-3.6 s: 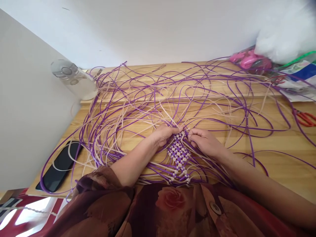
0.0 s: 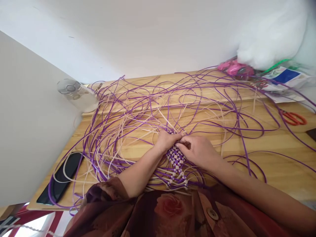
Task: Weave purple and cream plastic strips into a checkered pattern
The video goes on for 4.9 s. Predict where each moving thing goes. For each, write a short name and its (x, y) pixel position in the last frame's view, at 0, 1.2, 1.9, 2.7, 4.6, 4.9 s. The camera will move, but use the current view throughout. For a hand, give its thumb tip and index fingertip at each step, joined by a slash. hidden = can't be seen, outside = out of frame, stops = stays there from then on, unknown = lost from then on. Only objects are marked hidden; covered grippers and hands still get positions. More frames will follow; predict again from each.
right hand: (180, 143)/(183, 148) (187, 133)/(189, 138) (194, 147)/(195, 150) (187, 136)/(185, 133) (178, 122)/(188, 125) (182, 135)/(183, 137)

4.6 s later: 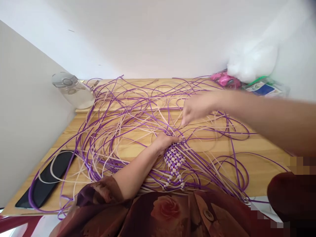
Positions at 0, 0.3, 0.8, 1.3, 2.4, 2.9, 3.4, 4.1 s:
left hand: (185, 140)/(181, 136) (185, 141)/(182, 135) (185, 136)/(180, 133) (183, 135)/(178, 134) (181, 135)/(176, 136) (180, 135)/(176, 136) (181, 136)/(175, 137) (183, 138)/(178, 138)
right hand: (177, 123)/(186, 126) (180, 135)/(180, 137) (174, 132)/(177, 134) (177, 128)/(179, 130) (179, 140)/(178, 142) (180, 148)/(176, 145) (174, 149)/(173, 153) (177, 145)/(180, 152)

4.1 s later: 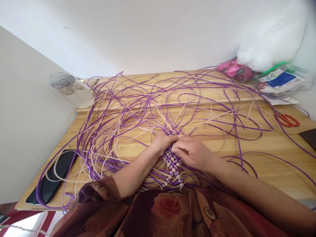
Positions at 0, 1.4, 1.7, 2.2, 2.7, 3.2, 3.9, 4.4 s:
left hand: (183, 137)/(179, 136) (176, 136)/(172, 137) (180, 138)/(178, 136) (187, 139)/(184, 135) (180, 135)/(178, 135) (183, 138)/(180, 136) (189, 141)/(186, 136) (177, 136)/(172, 138)
right hand: (176, 146)/(180, 152) (174, 122)/(176, 124) (180, 121)/(183, 127) (187, 137)/(188, 140) (211, 120)/(211, 124) (188, 137)/(187, 140) (187, 137)/(191, 142) (191, 131)/(191, 133)

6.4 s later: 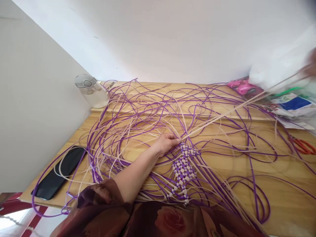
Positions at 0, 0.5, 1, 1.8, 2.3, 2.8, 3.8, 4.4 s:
cream plastic strip: hidden hidden (226, 99) (185, 129) hidden hidden (187, 141) (183, 145)
left hand: (186, 140)/(180, 142) (179, 142)/(177, 141) (182, 139)/(179, 141) (183, 141)/(180, 140) (184, 142)/(181, 143) (182, 146)/(182, 142) (185, 143)/(178, 146) (186, 142)/(182, 146)

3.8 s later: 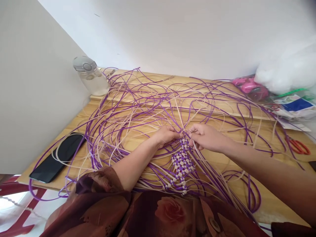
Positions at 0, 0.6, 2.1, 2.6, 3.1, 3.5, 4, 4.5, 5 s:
purple and cream checkered weave: (182, 160) (182, 160) (183, 159) (180, 161) (181, 164) (181, 163) (180, 164) stops
cream plastic strip: (189, 134) (185, 137) (188, 134) (185, 139) (185, 141) (185, 140) (184, 141) stops
right hand: (190, 138)/(187, 138) (181, 131)/(185, 130) (191, 135)/(189, 137) (186, 142)/(188, 148) (187, 148)/(191, 153) (186, 147)/(189, 153) (185, 147)/(188, 153) (186, 148)/(190, 153) (186, 151)/(190, 156)

